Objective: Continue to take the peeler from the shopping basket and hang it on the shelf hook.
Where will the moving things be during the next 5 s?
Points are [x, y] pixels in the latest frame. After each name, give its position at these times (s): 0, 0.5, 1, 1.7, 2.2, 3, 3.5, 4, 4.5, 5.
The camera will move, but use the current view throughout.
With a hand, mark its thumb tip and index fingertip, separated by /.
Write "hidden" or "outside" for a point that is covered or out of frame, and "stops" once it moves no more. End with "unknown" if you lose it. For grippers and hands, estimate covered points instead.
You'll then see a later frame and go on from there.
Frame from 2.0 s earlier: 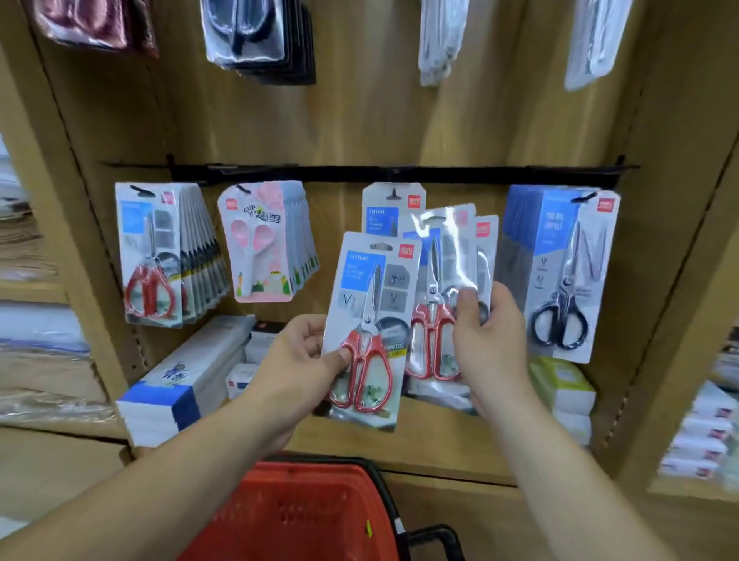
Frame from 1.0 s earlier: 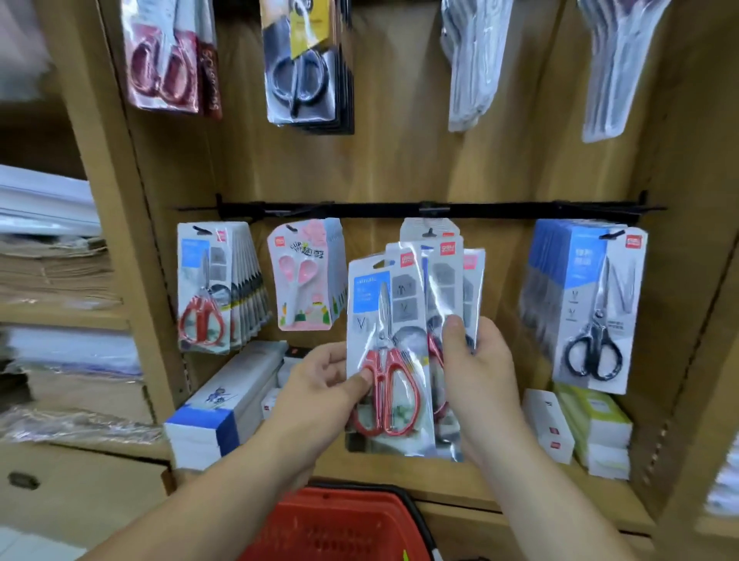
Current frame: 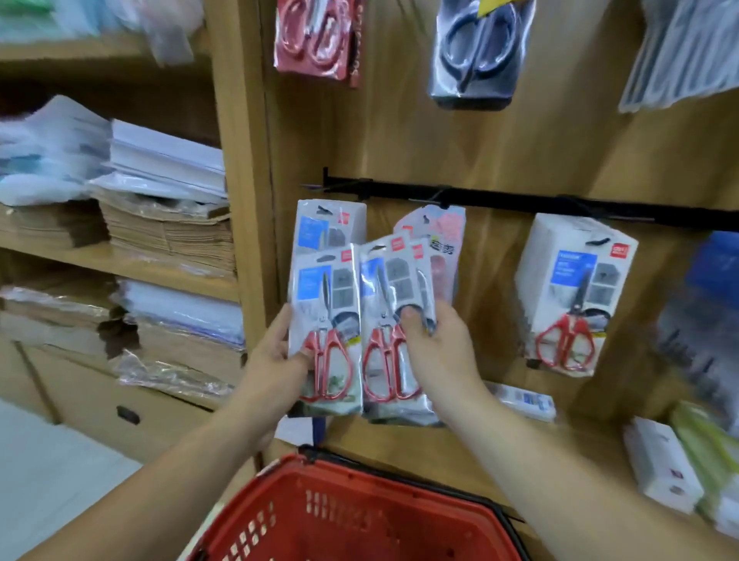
carded red-handled scissors: [326, 332] [354, 307] [315, 275] [327, 261] hidden hidden hidden hidden hidden hidden
carded red-handled scissors: [390, 329] [409, 311] [372, 285] [385, 301] [311, 273] [316, 265] hidden hidden hidden hidden
carded red-handled scissors: [427, 283] [440, 279] [408, 256] [430, 273] [375, 295] [364, 290] [323, 275] [328, 269] [319, 277] [319, 277]
left hand: [318, 338]/[326, 300] [334, 318]/[321, 272] [302, 287]/[297, 237] [326, 280]/[330, 261] [305, 272]/[291, 238] [320, 278]/[310, 245] [311, 268]/[289, 227] [315, 273]/[295, 237] [308, 431]/[304, 405] outside
right hand: [409, 308]/[404, 293] [421, 296]/[419, 281] [384, 264]/[397, 246] [406, 288]/[406, 274] [387, 265]/[382, 256] [378, 261]/[370, 253] [332, 248]/[330, 265] [351, 274]/[351, 279] [346, 422]/[363, 444] outside

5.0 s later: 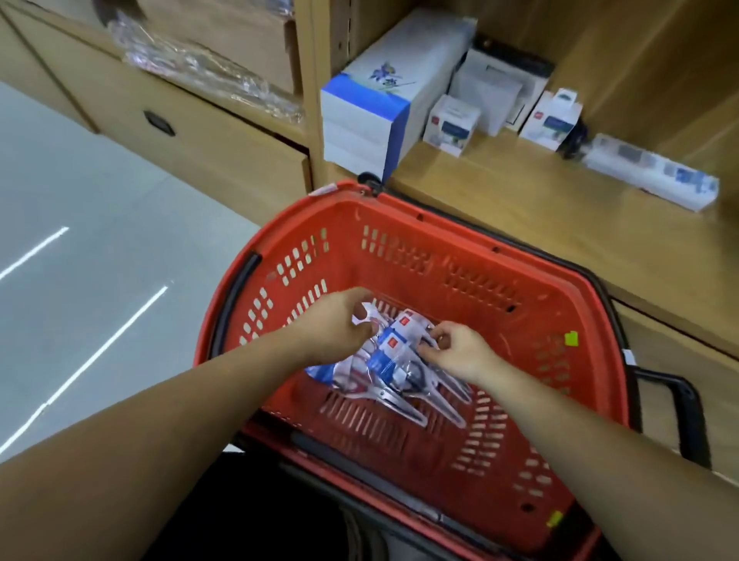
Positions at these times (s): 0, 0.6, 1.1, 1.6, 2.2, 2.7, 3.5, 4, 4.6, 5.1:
grey-handled scissors in pouch: [427, 353] hidden hidden hidden outside hidden hidden hidden hidden hidden
grey-handled scissors in pouch: [406, 374] [419, 358] [411, 316] [526, 288] outside hidden hidden hidden hidden hidden
left hand: [375, 322]/[372, 293] [355, 348]/[358, 325] [368, 345]/[357, 350] [479, 269]/[462, 267] outside unknown
right hand: [417, 350]/[429, 348] [417, 389]/[433, 374] [413, 341]/[417, 340] [486, 303]/[468, 293] outside unknown

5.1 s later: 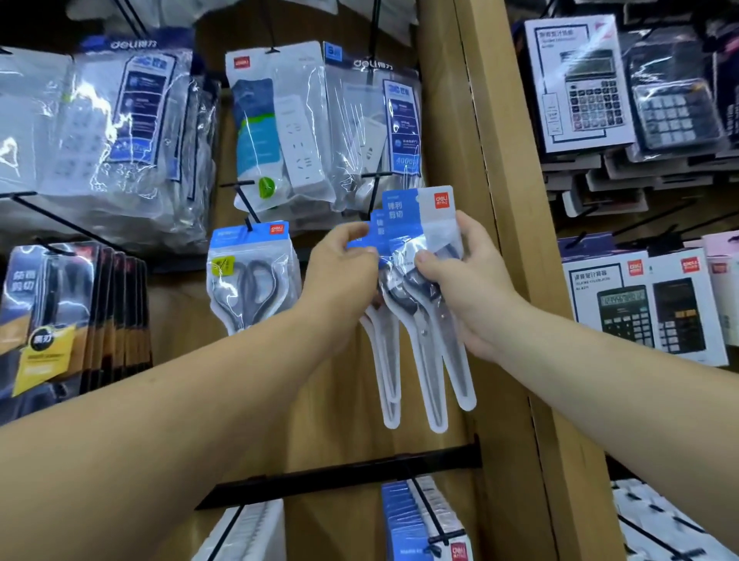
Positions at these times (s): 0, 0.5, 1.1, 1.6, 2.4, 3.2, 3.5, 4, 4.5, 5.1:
grey-handled scissors in pouch: [404, 303] [383, 288] [386, 295] [391, 320] hidden hidden hidden hidden hidden hidden
grey-handled scissors in pouch: [431, 283] [437, 281] [435, 273] [396, 285] [388, 282] [419, 291] stops
left hand: [371, 252]/[373, 228] [364, 240]/[357, 218] [358, 250]/[365, 213] [368, 244]/[373, 212] [368, 276]/[366, 255] [331, 508]/[334, 468] outside unknown
right hand: [415, 259]/[435, 215] [418, 256]/[446, 219] [419, 257]/[452, 207] [367, 257]/[387, 216] [381, 294]/[405, 249] [372, 431]/[382, 431] outside unknown

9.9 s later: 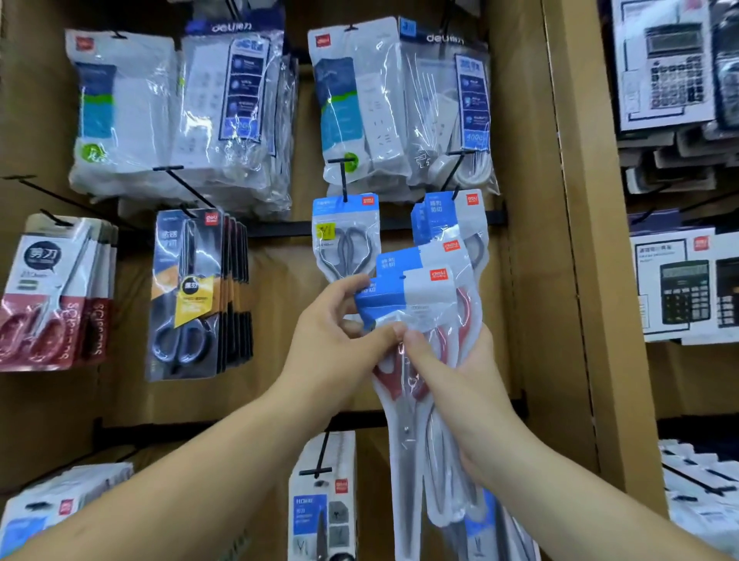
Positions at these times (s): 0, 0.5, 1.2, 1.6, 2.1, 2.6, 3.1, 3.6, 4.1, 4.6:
grey-handled scissors in pouch: hidden hidden hidden hidden hidden hidden [396, 326] [403, 315] [388, 283] [400, 299]
grey-handled scissors in pouch: hidden hidden hidden hidden hidden hidden [415, 297] [418, 294] [402, 263] [414, 279]
grey-handled scissors in pouch: [462, 237] [462, 237] [438, 258] [435, 246] [443, 284] [388, 280] [365, 303] [357, 300] [347, 254] [353, 254]
bunch of red-handled scissors in pouches: [425, 368] [559, 348] [548, 362] [552, 343] [541, 321] [464, 296] [451, 313] [453, 304] [437, 277] [453, 286]
left hand: [401, 322]/[372, 274] [447, 368]/[437, 354] [467, 345]/[464, 329] [463, 273]/[465, 271] [484, 318]/[477, 294] [398, 280]/[400, 297] [369, 307]/[387, 301] [366, 287]/[337, 227] [354, 230]/[337, 188] [352, 233]/[344, 179]
right hand: [403, 333]/[444, 294] [534, 313]/[596, 279] [527, 337]/[577, 307] [534, 315]/[581, 289] [516, 280]/[560, 293] [401, 274]/[463, 287] [372, 304]/[434, 291] [388, 296]/[438, 270] [374, 262]/[435, 235] [397, 281]/[445, 254]

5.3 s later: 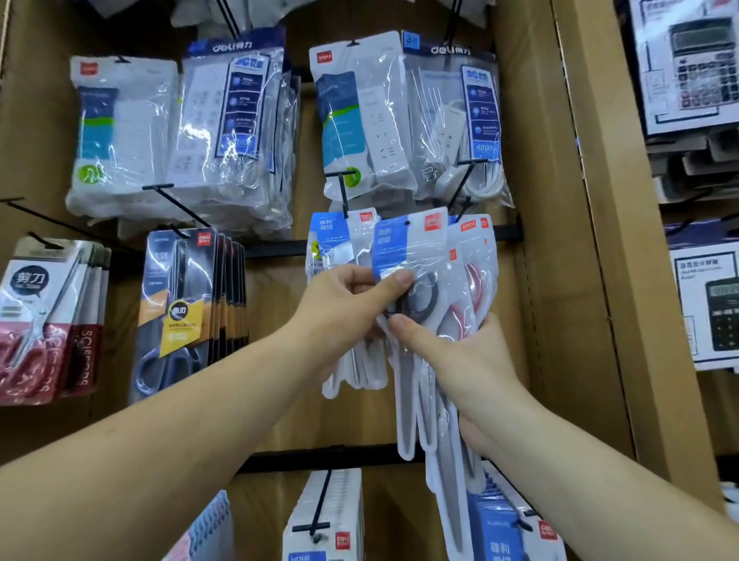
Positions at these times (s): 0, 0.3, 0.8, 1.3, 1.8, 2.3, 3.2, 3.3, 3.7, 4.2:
grey-handled scissors in pouch: [432, 347] [431, 309] [410, 280] [411, 290] [417, 295] [421, 294] [428, 318] [421, 318] [376, 319] [365, 272]
grey-handled scissors in pouch: [410, 307] [369, 309] [355, 281] [353, 277] [351, 278] [353, 288] [352, 286] [350, 282] [339, 229] hidden
bunch of red-handled scissors in pouches: [464, 324] [468, 326] [452, 306] [450, 308] [455, 314] [459, 314] [468, 342] [467, 343] [454, 350] [437, 305]
left hand: [408, 277]/[389, 287] [366, 268]/[349, 270] [351, 240]/[349, 201] [353, 233]/[342, 191] [350, 235]/[340, 194] [360, 252]/[329, 225] [376, 314]/[352, 289] [359, 295]/[333, 276] [378, 288]/[362, 277] [361, 235]/[341, 199]
right hand: [385, 324]/[430, 285] [401, 312]/[437, 294] [391, 283]/[441, 262] [389, 297]/[437, 271] [396, 309]/[436, 284] [400, 303]/[440, 278] [408, 327]/[451, 308] [398, 330]/[443, 307] [405, 326]/[423, 305] [391, 257]/[438, 250]

